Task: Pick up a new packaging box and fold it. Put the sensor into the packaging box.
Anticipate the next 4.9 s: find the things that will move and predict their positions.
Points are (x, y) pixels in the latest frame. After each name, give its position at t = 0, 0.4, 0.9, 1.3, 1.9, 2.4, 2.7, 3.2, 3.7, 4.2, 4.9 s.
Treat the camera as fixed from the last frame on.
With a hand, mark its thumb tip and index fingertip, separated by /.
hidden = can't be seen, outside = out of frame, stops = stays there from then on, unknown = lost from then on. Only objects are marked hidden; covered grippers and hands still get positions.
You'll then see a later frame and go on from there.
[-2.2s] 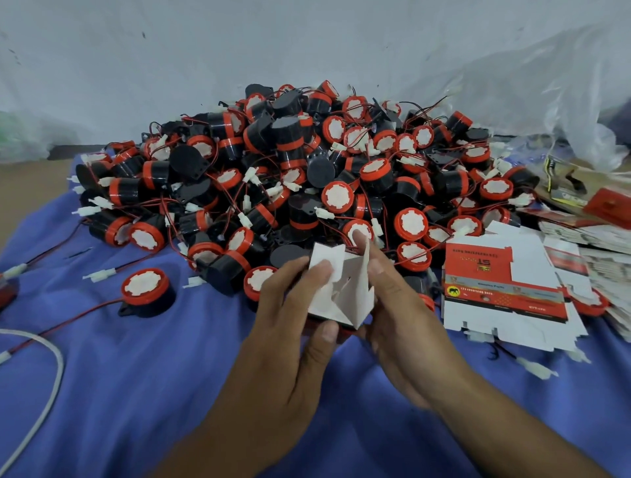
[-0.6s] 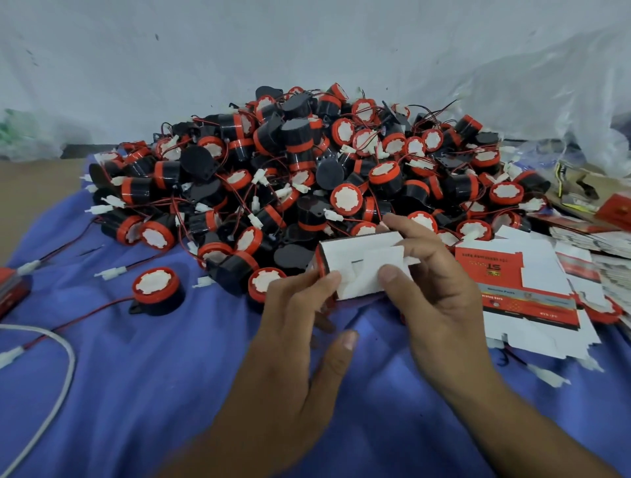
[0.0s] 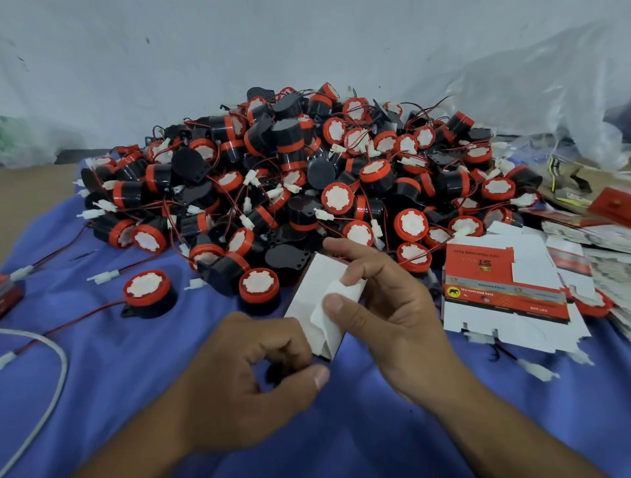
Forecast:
red and white packaging box: (325, 304) (311, 347) (308, 320) (307, 319) (305, 319) (306, 320) (303, 308) (293, 310) (286, 331) (288, 324) (296, 326)
red and black round sensor with wire: (411, 303) (411, 303) (411, 303) (411, 303) (411, 303) (411, 303) (411, 303) (411, 303) (411, 303) (412, 282) (406, 237)
left hand: (325, 359)/(302, 379) (339, 401)/(329, 273) (328, 342)/(301, 268) (326, 338)/(296, 270) (333, 340)/(298, 267) (336, 342)/(302, 266) (314, 320)/(297, 246) (291, 346)/(271, 325) (262, 373)/(257, 326) (271, 369)/(257, 318) (278, 370)/(264, 316)
right hand: (331, 303)/(343, 291) (301, 333)/(306, 264) (294, 315)/(286, 279) (304, 307)/(288, 276) (301, 310)/(289, 273) (306, 319)/(306, 263) (310, 344)/(319, 249) (296, 376)/(330, 330) (314, 370)/(304, 336) (401, 288)/(419, 266) (418, 217)/(393, 210)

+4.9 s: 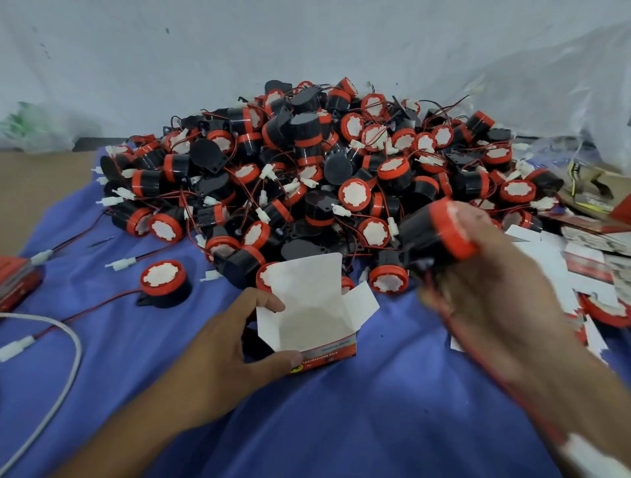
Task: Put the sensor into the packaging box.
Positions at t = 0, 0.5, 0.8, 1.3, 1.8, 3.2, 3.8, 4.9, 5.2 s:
red and white packaging box: (314, 320) (306, 326) (309, 323) (313, 323) (312, 322) (313, 318) (318, 316) (324, 329) (327, 329)
red and black round sensor with wire: (440, 235) (328, 296) (321, 320) (331, 323) (324, 328) (322, 325) hidden hidden hidden
left hand: (297, 362)/(282, 309) (307, 362)/(287, 313) (307, 361)/(296, 314) (308, 363)/(300, 316) (308, 365)/(301, 300) (314, 372)/(306, 300) (313, 356)/(317, 304) (308, 338)/(314, 311) (315, 355)/(315, 307)
right hand: (448, 215)/(421, 207) (320, 302)/(325, 278) (305, 335)/(315, 305) (315, 328)/(325, 309) (322, 298)/(304, 284) (302, 332)/(298, 325) (310, 341)/(319, 363) (334, 351)/(314, 307) (342, 340)/(322, 307)

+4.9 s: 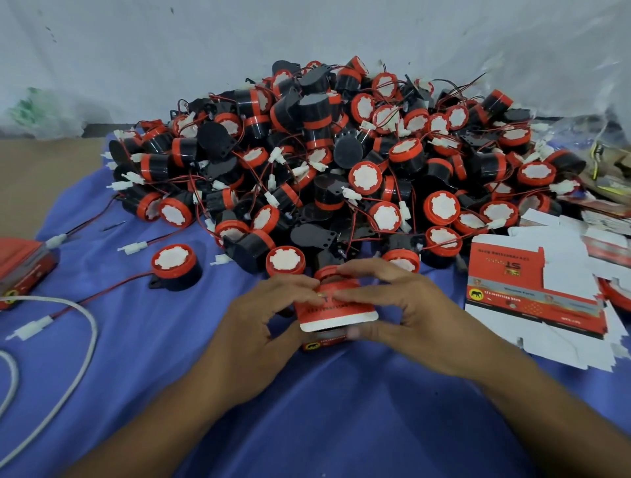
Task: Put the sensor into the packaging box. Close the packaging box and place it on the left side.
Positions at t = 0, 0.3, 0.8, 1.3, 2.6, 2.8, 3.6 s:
red and white packaging box: (334, 311) (338, 312) (333, 321) (333, 324) (328, 332) stops
left hand: (318, 320)/(324, 294) (326, 337)/(325, 290) (311, 317)/(327, 289) (311, 333)/(318, 277) (315, 335)/(323, 301) (313, 343)/(323, 306) (314, 349)/(321, 316)
right hand: (344, 333)/(324, 290) (353, 322)/(332, 290) (343, 314)/(328, 291) (347, 302)/(331, 289) (344, 325)/(330, 299) (344, 325)/(331, 301) (328, 335)/(328, 322)

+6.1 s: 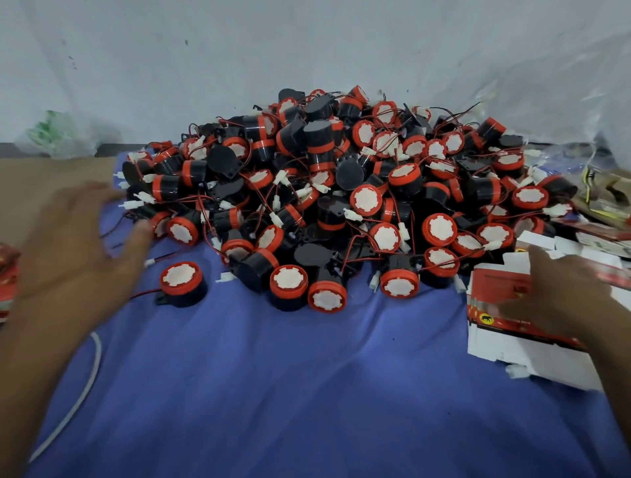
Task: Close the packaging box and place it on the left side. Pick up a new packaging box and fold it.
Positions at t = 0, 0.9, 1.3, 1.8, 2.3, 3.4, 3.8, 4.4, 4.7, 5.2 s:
red and white packaging box: (523, 317) (423, 248) (303, 281) (325, 290) (318, 310) (305, 318) (329, 317) (326, 316) (334, 314) (330, 282)
left hand: (144, 212)/(112, 198) (322, 304)/(319, 255) (276, 275)/(265, 255) (334, 327)/(311, 244) (315, 326)/(304, 236) (302, 307)/(298, 268) (325, 304)/(318, 263) (311, 295)/(315, 274) (300, 281)/(318, 276) (318, 295)/(296, 275)
right hand: (484, 310)/(532, 259) (489, 188)/(472, 207) (344, 286)/(360, 239) (320, 322)/(306, 278) (338, 323)/(346, 334) (309, 359)/(311, 269) (344, 292)/(328, 277) (347, 296)/(329, 271) (384, 302)/(338, 275) (347, 308)/(355, 247)

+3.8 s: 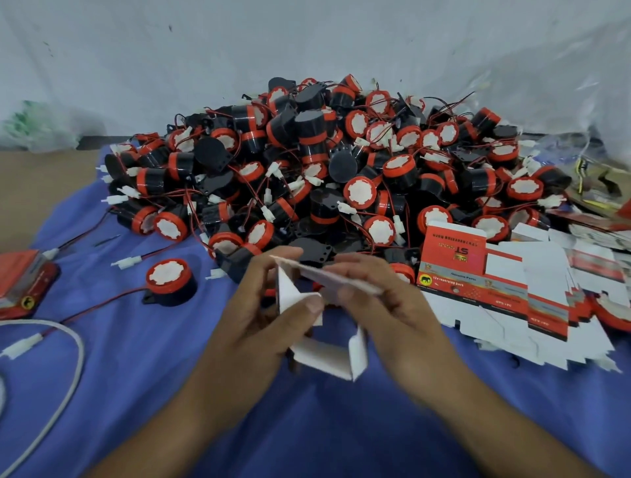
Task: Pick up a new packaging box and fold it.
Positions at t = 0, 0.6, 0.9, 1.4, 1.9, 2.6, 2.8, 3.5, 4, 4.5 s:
red and white packaging box: (323, 315) (319, 314) (328, 312) (324, 279) (339, 293) (338, 342) (339, 342) (335, 342) (334, 336) (324, 325)
left hand: (318, 302)/(311, 259) (304, 293)/(308, 270) (292, 278)/(311, 273) (312, 292)/(288, 272) (363, 348)/(330, 247) (367, 384)/(349, 286) (369, 379)/(347, 282) (373, 366)/(345, 277) (372, 361)/(336, 272) (361, 351)/(322, 264)
right hand: (339, 289)/(321, 273) (341, 293)/(323, 267) (380, 298)/(332, 271) (342, 306)/(349, 241) (353, 305)/(356, 249) (333, 328)/(338, 261) (349, 316)/(341, 263) (345, 322)/(350, 256) (343, 317)/(343, 249) (334, 317)/(318, 270)

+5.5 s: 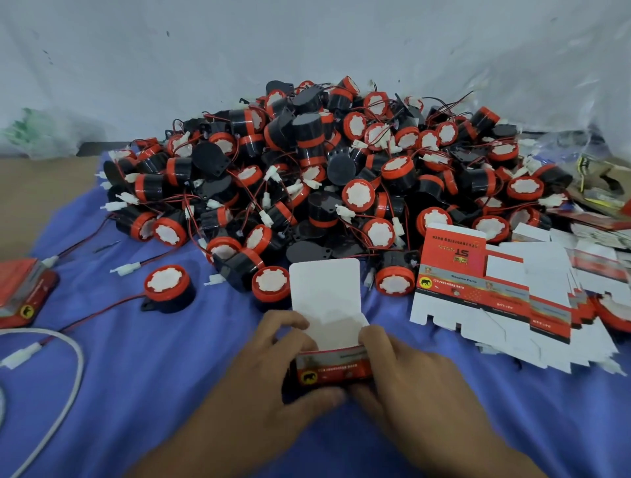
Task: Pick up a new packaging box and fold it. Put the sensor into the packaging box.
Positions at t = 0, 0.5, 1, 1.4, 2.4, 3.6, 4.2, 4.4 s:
red and white packaging box: (330, 330) (339, 322) (334, 318) (336, 318) (332, 316) (327, 314) (316, 319) (315, 318)
red and black round sensor with wire: (394, 275) (392, 272) (488, 187) (378, 261) (340, 314) (335, 323) (321, 329) hidden
flat red and white box blank: (469, 284) (492, 296) (460, 336) stops
left hand: (350, 398)/(323, 357) (319, 372)/(312, 358) (306, 362)/(306, 362) (307, 355)/(311, 355) (295, 295)/(299, 269) (312, 320)/(328, 308) (288, 320)/(285, 285) (298, 317)/(279, 285)
right hand: (332, 370)/(347, 340) (382, 282)/(394, 248) (496, 185)/(495, 156) (400, 242)/(377, 221) (331, 315)/(344, 325) (341, 284)/(331, 281) (346, 335)/(318, 325) (326, 342)/(304, 332)

